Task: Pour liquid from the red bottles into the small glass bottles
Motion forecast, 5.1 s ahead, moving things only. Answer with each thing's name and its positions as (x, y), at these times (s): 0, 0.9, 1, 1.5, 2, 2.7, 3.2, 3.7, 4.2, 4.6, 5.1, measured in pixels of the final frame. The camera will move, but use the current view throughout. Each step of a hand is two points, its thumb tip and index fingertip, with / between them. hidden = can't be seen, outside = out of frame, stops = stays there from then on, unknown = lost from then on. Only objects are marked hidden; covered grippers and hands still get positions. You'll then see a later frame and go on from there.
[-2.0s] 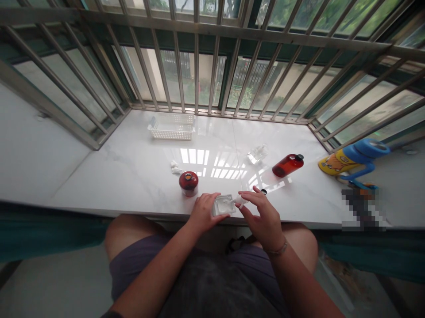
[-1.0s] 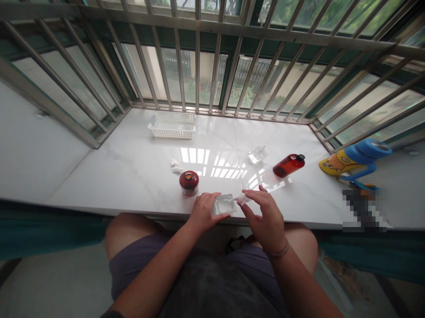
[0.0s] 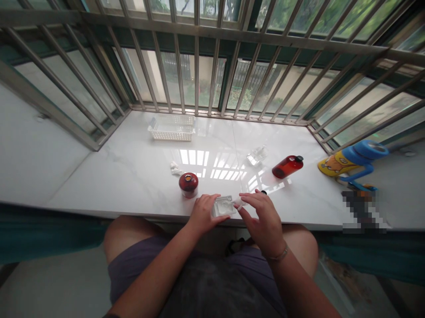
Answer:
uncapped red bottle: (189, 184) (189, 184) (189, 184) (189, 184) (189, 184) (189, 184) (188, 184) (186, 204) (195, 204) (193, 206) (196, 205)
white spray pump cap: (237, 202) (211, 156) (198, 155) (179, 165) stops
left hand: (229, 218)/(221, 197) (229, 218)/(220, 196) (229, 218)/(220, 196) (230, 219)/(220, 196) (228, 217)/(221, 194) (200, 213)/(197, 208) (192, 194)/(181, 174) (195, 213)/(184, 196) (205, 213)/(194, 197) stops
right hand: (241, 206)/(241, 200) (206, 156)/(212, 155) (193, 156)/(200, 155) (178, 160)/(185, 161) (233, 181)/(231, 186) (220, 214)/(227, 194) (218, 214)/(227, 196) stops

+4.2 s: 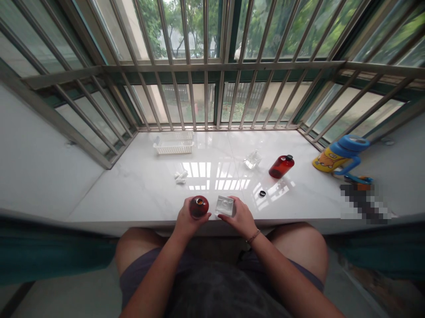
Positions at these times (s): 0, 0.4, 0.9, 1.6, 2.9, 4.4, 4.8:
square clear glass bottle: (225, 206) (225, 206) (226, 206) (233, 200) stops
uncapped red bottle: (199, 207) (196, 208) (200, 207) (210, 207) (213, 209) stops
left hand: (208, 214)/(197, 200) (207, 213)/(194, 200) (210, 212)/(196, 199) (216, 220)/(207, 196) (218, 222)/(211, 199) stops
right hand: (220, 215)/(228, 199) (220, 215)/(228, 198) (221, 215)/(229, 199) (229, 207)/(236, 191) (240, 207)/(234, 191) (239, 204)/(231, 190) (239, 204)/(231, 190)

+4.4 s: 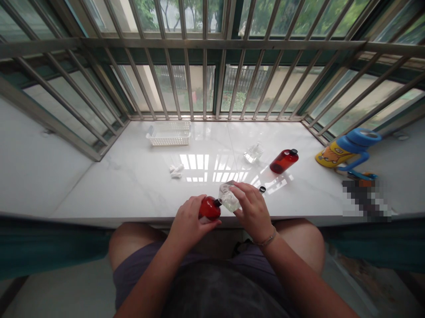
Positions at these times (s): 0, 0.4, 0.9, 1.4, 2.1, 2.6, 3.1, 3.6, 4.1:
square clear glass bottle: (230, 197) (230, 197) (229, 197) (229, 195) (230, 190) stops

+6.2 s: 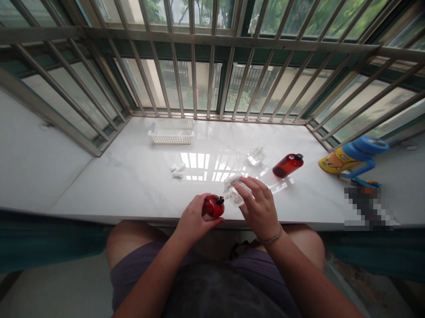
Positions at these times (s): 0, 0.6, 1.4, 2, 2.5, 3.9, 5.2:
square clear glass bottle: (234, 192) (235, 191) (235, 192) (233, 195) (241, 188) (276, 180) (239, 202)
uncapped red bottle: (214, 207) (214, 207) (213, 207) (214, 208) (199, 201) (160, 196) (209, 206)
left hand: (221, 220)/(213, 196) (222, 220)/(213, 196) (222, 219)/(213, 197) (222, 221)/(213, 197) (209, 211)/(199, 190) (173, 199)/(159, 184) (218, 224)/(210, 191)
right hand: (245, 198)/(234, 185) (245, 197)/(233, 185) (245, 198)/(233, 186) (240, 200)/(232, 187) (235, 197)/(252, 181) (283, 185)/(277, 167) (241, 213)/(240, 184)

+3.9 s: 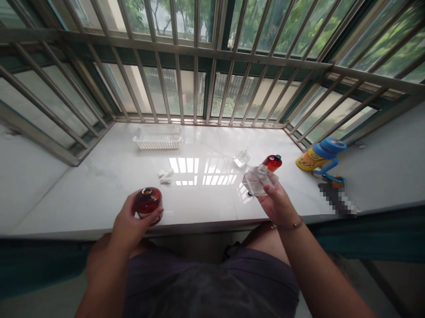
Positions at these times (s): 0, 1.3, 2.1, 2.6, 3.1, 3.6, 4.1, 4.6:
square clear glass bottle: (259, 180) (227, 203) (229, 203) stops
uncapped red bottle: (148, 204) (198, 210) (200, 211) (202, 212) stops
left hand: (162, 206)/(147, 192) (208, 227)/(199, 195) (209, 229)/(201, 197) (212, 230)/(203, 198) (212, 230)/(203, 199) stops
right hand: (265, 184)/(259, 168) (228, 213)/(227, 186) (226, 215)/(224, 189) (227, 217)/(224, 191) stops

